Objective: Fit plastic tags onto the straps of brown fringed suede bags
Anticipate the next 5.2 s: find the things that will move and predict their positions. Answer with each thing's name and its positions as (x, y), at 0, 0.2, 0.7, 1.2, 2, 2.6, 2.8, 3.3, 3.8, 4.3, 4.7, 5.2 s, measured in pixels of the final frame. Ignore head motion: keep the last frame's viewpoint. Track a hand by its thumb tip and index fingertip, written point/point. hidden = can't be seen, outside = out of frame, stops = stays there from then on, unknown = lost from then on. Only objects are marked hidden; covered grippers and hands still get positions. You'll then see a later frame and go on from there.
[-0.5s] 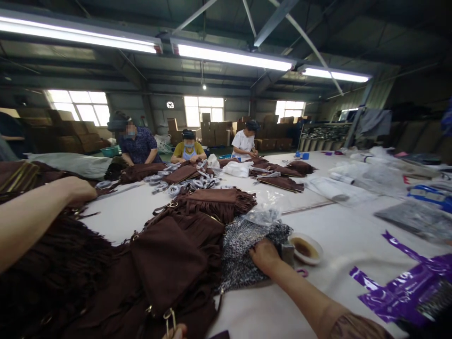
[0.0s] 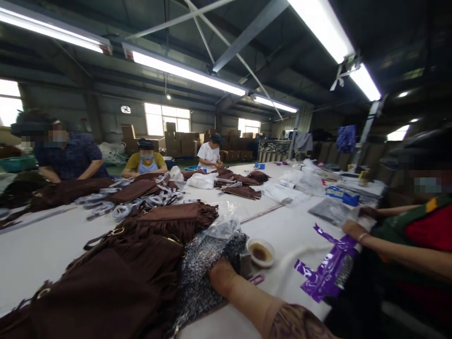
brown suede pouch with strap: hidden hidden (84, 337) outside outside outside outside outside outside outside outside outside

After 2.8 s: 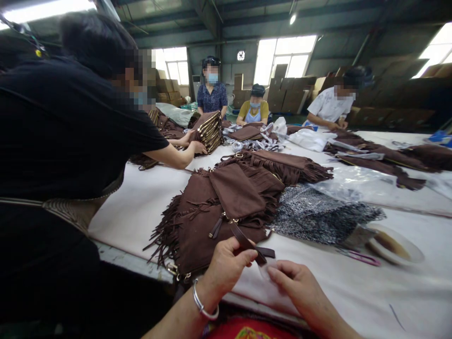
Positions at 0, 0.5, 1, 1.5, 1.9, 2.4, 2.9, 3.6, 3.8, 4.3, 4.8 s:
translucent plastic sleeve: (270, 284) (282, 294) (284, 289) (271, 284) (262, 278) (259, 272) (258, 271) (256, 268) (253, 266) (222, 254) (215, 254)
left hand: (256, 252)/(256, 249) (246, 231)/(253, 240) (257, 233)/(259, 235) (245, 227)/(246, 229) (238, 223)/(245, 230) (243, 228)/(244, 232) (239, 233)/(242, 232) (238, 229)/(240, 235) (232, 227)/(234, 232) (232, 241)/(228, 243) (217, 244)/(221, 253)
right hand: (267, 270)/(268, 281) (271, 274)/(277, 287) (263, 248)/(266, 261) (255, 245)/(254, 255) (251, 243)/(250, 253) (247, 232)/(246, 244) unknown

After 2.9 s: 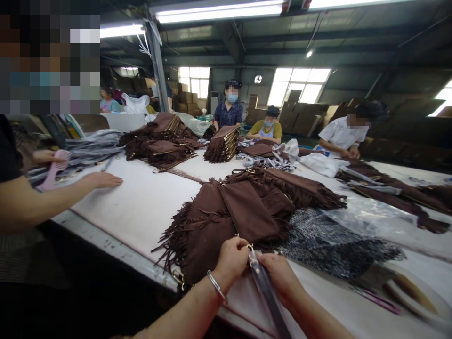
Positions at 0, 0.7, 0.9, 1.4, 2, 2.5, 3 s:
brown suede pouch with strap: (249, 213) (249, 211) (249, 212) (245, 203) (244, 206) (245, 208) (245, 209)
translucent plastic sleeve: (267, 294) (266, 289) (263, 287) (232, 268) (224, 267) stops
left hand: (249, 249)/(252, 248) (249, 244)/(251, 251) (244, 241)/(246, 247) (244, 256)/(239, 257) (229, 256)/(230, 267) (229, 262)/(228, 272) (229, 267)/(231, 280)

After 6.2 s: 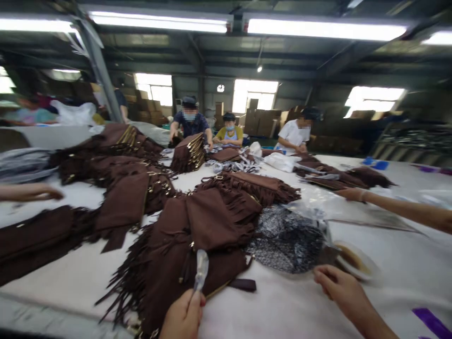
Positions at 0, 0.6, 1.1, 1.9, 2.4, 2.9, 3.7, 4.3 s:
brown suede pouch with strap: (212, 221) (207, 226) (208, 227) (208, 229) (208, 230) (214, 237) (212, 240) (215, 237)
translucent plastic sleeve: (200, 277) (199, 288) (204, 287) (203, 291) (201, 297) (205, 289) (219, 316) (220, 305)
left hand: (204, 289)/(205, 309) (191, 309)/(198, 315) (189, 318)/(197, 314) (196, 306)/(201, 323) (198, 303)/(203, 315) (200, 306)/(200, 325) outside (219, 293)/(226, 306)
right hand: (311, 273)/(312, 275) (196, 294)/(205, 305) (201, 292)/(209, 300) (204, 301)/(209, 306) (202, 299)/(205, 312) (201, 291)/(196, 298) (221, 283)/(225, 295) (218, 284)/(219, 299)

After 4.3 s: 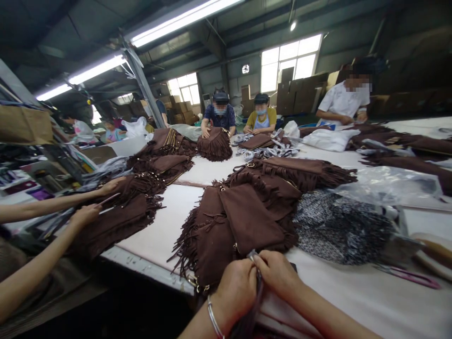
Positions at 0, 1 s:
brown suede pouch with strap: (249, 218) (214, 210)
translucent plastic sleeve: (257, 275) (273, 238)
left hand: (255, 265)/(263, 277) (232, 208)/(238, 212)
right hand: (254, 258)/(256, 270) (265, 234)/(263, 224)

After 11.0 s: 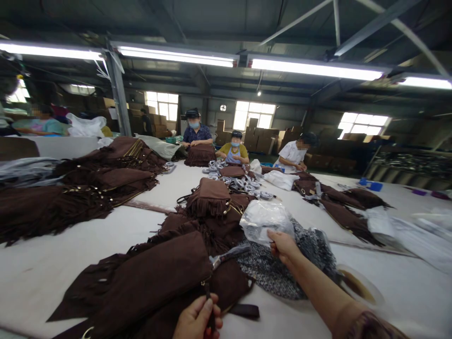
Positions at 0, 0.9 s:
translucent plastic sleeve: (267, 233) outside
right hand: (267, 230)/(265, 238) (232, 313)/(241, 326)

